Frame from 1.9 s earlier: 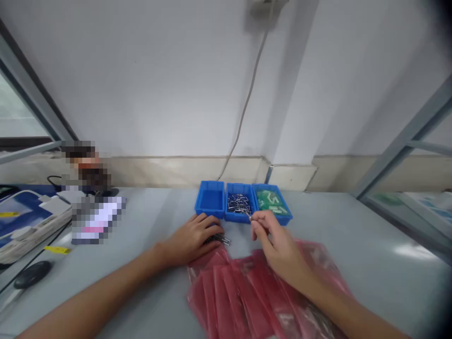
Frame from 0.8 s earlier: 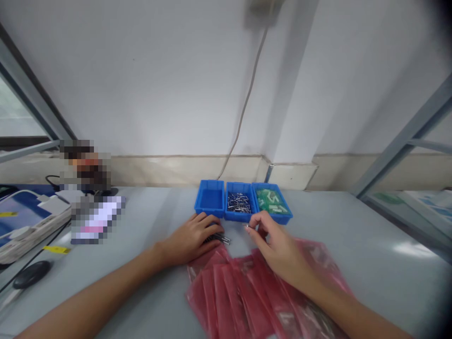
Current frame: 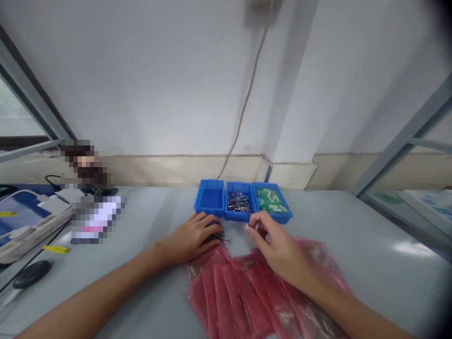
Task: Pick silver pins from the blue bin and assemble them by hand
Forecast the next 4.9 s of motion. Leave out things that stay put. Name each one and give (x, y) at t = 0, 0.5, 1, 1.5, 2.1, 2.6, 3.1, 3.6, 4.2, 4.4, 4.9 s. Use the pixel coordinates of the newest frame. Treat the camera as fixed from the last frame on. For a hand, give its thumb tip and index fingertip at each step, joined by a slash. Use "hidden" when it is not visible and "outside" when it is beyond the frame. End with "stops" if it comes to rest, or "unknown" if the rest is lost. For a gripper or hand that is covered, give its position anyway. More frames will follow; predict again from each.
right hand: (249, 226)/(250, 229) (252, 221)/(249, 224) (252, 217)/(247, 224) (250, 223)/(251, 227) (253, 222)/(247, 226) (254, 222)/(253, 223) (253, 220)/(247, 228) (248, 222)/(250, 224) (252, 208)/(245, 211) (238, 231)/(239, 236) (233, 248)/(233, 246)

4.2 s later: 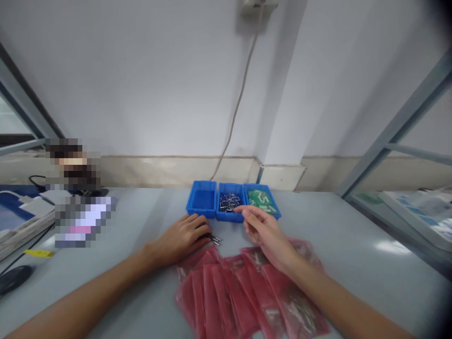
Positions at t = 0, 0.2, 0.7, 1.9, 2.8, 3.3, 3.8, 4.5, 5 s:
silver pin: hidden hidden (219, 243) (221, 243) (223, 241) (228, 237) (233, 226) (244, 226) (236, 221)
right hand: (242, 209)/(236, 212) (228, 231)/(229, 236) (223, 248)/(224, 246) (224, 245)/(224, 244) (231, 243)/(228, 245) (235, 239)/(231, 240) (233, 229)/(231, 224) (245, 216)/(244, 229) (237, 225)/(240, 226)

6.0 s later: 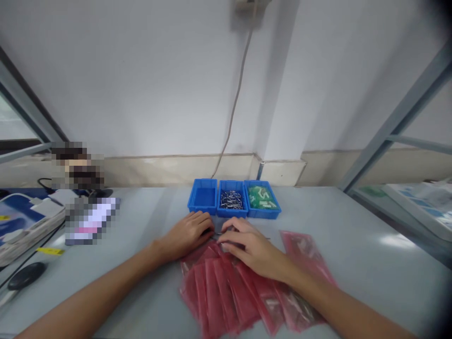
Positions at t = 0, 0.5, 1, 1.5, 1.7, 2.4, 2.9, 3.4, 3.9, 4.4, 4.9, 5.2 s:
silver pin: (219, 242) (227, 237) (230, 239) (239, 214) (241, 212) (239, 212) hidden hidden hidden hidden hidden hidden
silver pin: hidden (218, 233) (218, 233) (218, 233) (218, 233) (218, 233) (218, 233) (218, 234) (219, 233) (229, 230) (233, 229) (235, 221)
right hand: (226, 243)/(218, 247) (232, 237)/(225, 241) (238, 232)/(236, 240) (241, 212)/(239, 222) (242, 211)/(240, 215) (240, 213)/(242, 221) (243, 209)/(235, 201) (226, 247)/(215, 244) (229, 242)/(222, 242) (236, 235)/(226, 232) (237, 229)/(234, 234) (241, 223)/(231, 221)

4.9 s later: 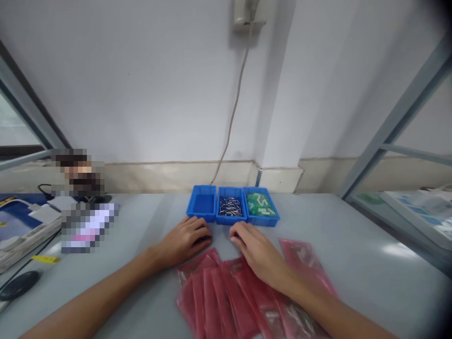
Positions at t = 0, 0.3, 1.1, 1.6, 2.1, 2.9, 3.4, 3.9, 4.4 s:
silver pin: (232, 236) (233, 228) (235, 228) (235, 220) (238, 219) hidden hidden hidden hidden
right hand: (235, 236)/(233, 242) (239, 231)/(229, 228) (239, 228)/(236, 231) (238, 222)/(234, 227) (239, 218)/(239, 228) (234, 230)/(228, 229) (229, 242)/(223, 246) (228, 249)/(216, 248) (229, 244)/(222, 245)

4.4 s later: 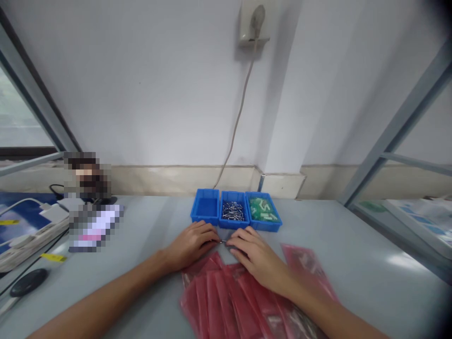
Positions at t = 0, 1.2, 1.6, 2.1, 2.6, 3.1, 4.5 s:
silver pin: (223, 242) (228, 240) (232, 244) (236, 240) (235, 245) (235, 243) (244, 221)
left hand: (217, 243)/(220, 244) (215, 240)/(218, 242) (217, 252)/(217, 239) (215, 255)/(215, 239) (213, 246)/(213, 240) stops
right hand: (232, 248)/(225, 249) (234, 243)/(230, 251) (240, 243)/(241, 248) (242, 242)/(238, 245) (242, 244)/(239, 248) (241, 244)/(242, 249) (244, 224)/(246, 233)

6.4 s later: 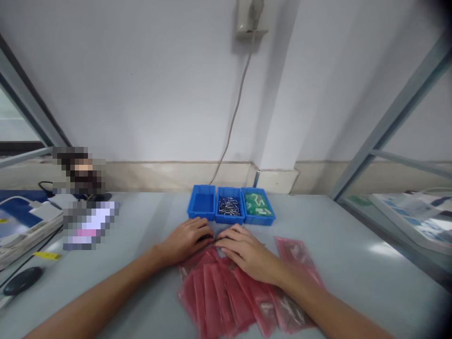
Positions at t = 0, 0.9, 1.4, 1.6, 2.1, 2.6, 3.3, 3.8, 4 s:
silver pin: (215, 239) (232, 233) (237, 222) (234, 223) (237, 222) (237, 215) (234, 215) stops
left hand: (213, 239)/(212, 239) (210, 242)/(204, 234) (206, 239)/(201, 230) (206, 239)/(200, 234) (206, 238)/(202, 238) (207, 238)/(204, 237) (214, 235)/(216, 234) stops
right hand: (225, 248)/(214, 249) (239, 231)/(235, 236) (240, 222)/(237, 228) (237, 224)/(235, 226) (239, 223)/(242, 225) (240, 215)/(236, 221) (234, 215)/(236, 216) (237, 211)/(236, 221) (234, 213)/(235, 223)

